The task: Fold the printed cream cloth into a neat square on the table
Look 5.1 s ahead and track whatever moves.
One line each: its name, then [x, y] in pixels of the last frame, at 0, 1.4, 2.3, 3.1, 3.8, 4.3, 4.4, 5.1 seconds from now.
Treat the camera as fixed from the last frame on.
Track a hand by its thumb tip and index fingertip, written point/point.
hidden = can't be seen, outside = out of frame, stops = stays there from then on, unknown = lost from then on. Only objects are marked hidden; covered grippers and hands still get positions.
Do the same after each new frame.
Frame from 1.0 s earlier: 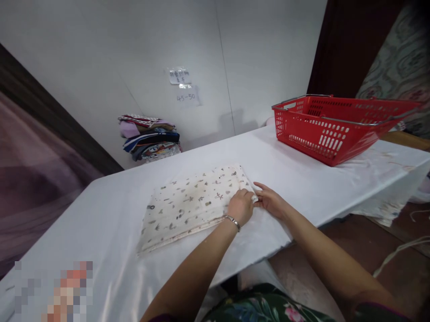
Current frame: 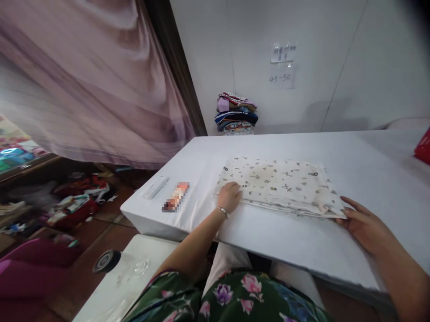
printed cream cloth: [277, 186] [260, 181] [258, 180] [261, 183] [261, 182] [261, 180] [260, 179] [268, 176]
left hand: [241, 192]/[242, 189] [321, 212]/[328, 208] [309, 209]/[311, 198] [309, 211]/[310, 197] [307, 209]/[308, 194] [320, 211]/[323, 200] [327, 212]/[328, 203] [313, 184]/[313, 188]
right hand: [341, 211]/[339, 198] [339, 209]/[339, 196] [333, 208]/[331, 191] [312, 162]/[313, 161] [329, 156]/[326, 158] [343, 210]/[342, 205] [341, 213]/[340, 205] [351, 210]/[346, 204]

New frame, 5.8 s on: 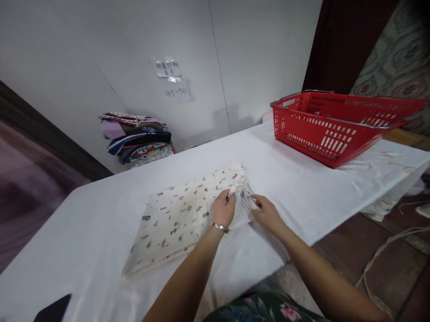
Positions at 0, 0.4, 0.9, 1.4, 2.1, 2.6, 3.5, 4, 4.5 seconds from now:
printed cream cloth: [190, 214] [195, 213] [197, 213] [196, 214] [196, 214] [195, 214] [206, 208] [214, 212] [176, 229]
left hand: [233, 195]/[235, 198] [254, 211]/[256, 208] [256, 204]/[255, 208] [256, 198]/[255, 208] [258, 204]/[253, 209] [254, 201]/[257, 196] [222, 222]/[222, 212] [183, 250]/[181, 237] [134, 236]/[160, 227]
right hand: [258, 211]/[252, 196] [263, 209]/[262, 197] [264, 206]/[264, 196] [263, 207]/[265, 193] [264, 207]/[266, 194] [265, 206]/[265, 195] [270, 202]/[270, 193] [263, 201]/[264, 190] [168, 218]/[155, 198]

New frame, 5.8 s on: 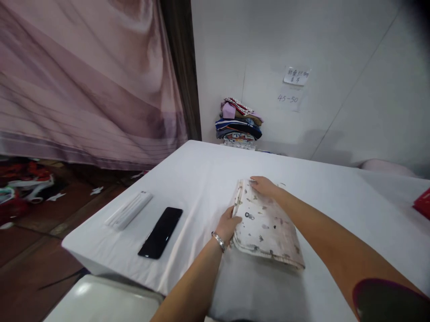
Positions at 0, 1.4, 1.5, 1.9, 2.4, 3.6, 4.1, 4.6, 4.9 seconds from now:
printed cream cloth: [263, 225] [263, 222] [259, 217] [262, 214] [263, 215] [283, 223] [284, 223] [282, 219] [282, 218]
left hand: [241, 220]/[241, 207] [235, 217]/[233, 212] [236, 216]/[233, 212] [236, 215]/[232, 210] [242, 215]/[231, 213] [289, 246]/[282, 247] [294, 255]/[286, 246] [292, 247]/[280, 249] [293, 249]/[282, 251]
right hand: [253, 185]/[250, 178] [250, 194]/[247, 185] [250, 212]/[247, 199] [296, 217]/[293, 207] [288, 258]/[292, 233] [333, 256]/[327, 242] [334, 260]/[328, 252] [327, 258]/[321, 252] [321, 249]/[319, 249]

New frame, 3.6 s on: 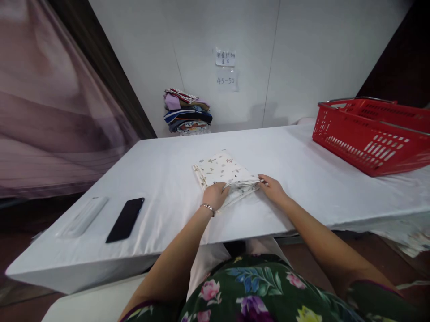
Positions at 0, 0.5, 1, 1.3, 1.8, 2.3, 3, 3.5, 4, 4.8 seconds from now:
left hand: [229, 188]/[227, 192] [232, 192]/[229, 190] [232, 188]/[226, 194] [233, 189]/[227, 195] [231, 185]/[226, 193] [231, 187]/[226, 194] [231, 197]/[232, 195] [229, 208]/[235, 196] [228, 209]/[228, 199] [203, 182]/[201, 179]
right hand: [259, 184]/[257, 178] [259, 186]/[257, 183] [256, 186]/[255, 186] [253, 183]/[253, 184] [251, 184]/[253, 184] [257, 183]/[257, 186] [261, 186]/[259, 187] [264, 185]/[262, 184] [240, 198]/[237, 187] [206, 178]/[208, 179]

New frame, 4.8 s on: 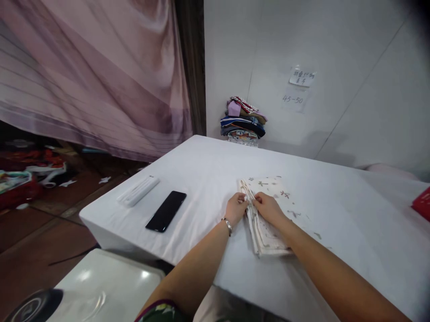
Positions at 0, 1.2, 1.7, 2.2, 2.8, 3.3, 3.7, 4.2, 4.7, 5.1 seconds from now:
left hand: [247, 202]/[246, 197] [247, 200]/[247, 203] [250, 199]/[248, 200] [251, 198]/[248, 197] [245, 193]/[246, 196] [242, 185]/[243, 185] [241, 182]/[243, 185] [242, 181]/[242, 185] [244, 185]/[239, 181] [253, 208]/[248, 201]
right hand: [253, 200]/[254, 201] [255, 203]/[252, 202] [256, 202]/[254, 201] [257, 201]/[256, 200] [254, 202]/[251, 202] [253, 202]/[249, 201] [252, 203]/[248, 199] [256, 221]/[254, 211] [263, 221]/[257, 217] [264, 220]/[258, 214]

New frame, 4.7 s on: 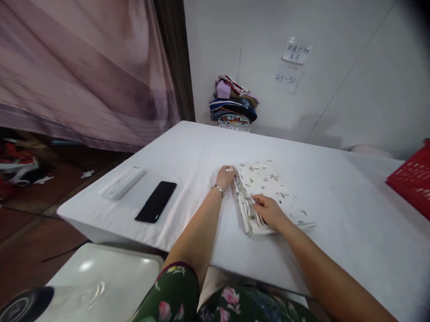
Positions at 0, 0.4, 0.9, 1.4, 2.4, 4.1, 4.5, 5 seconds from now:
printed cream cloth: [266, 195] [267, 196] [268, 197] [268, 196] [268, 196] hidden [325, 205] [322, 203]
left hand: [236, 171]/[231, 167] [244, 193]/[239, 187] [245, 203]/[244, 198] [243, 205]/[243, 199] [242, 200]/[242, 199] [267, 204]/[262, 205] [267, 191]/[268, 187] [268, 193]/[270, 191]

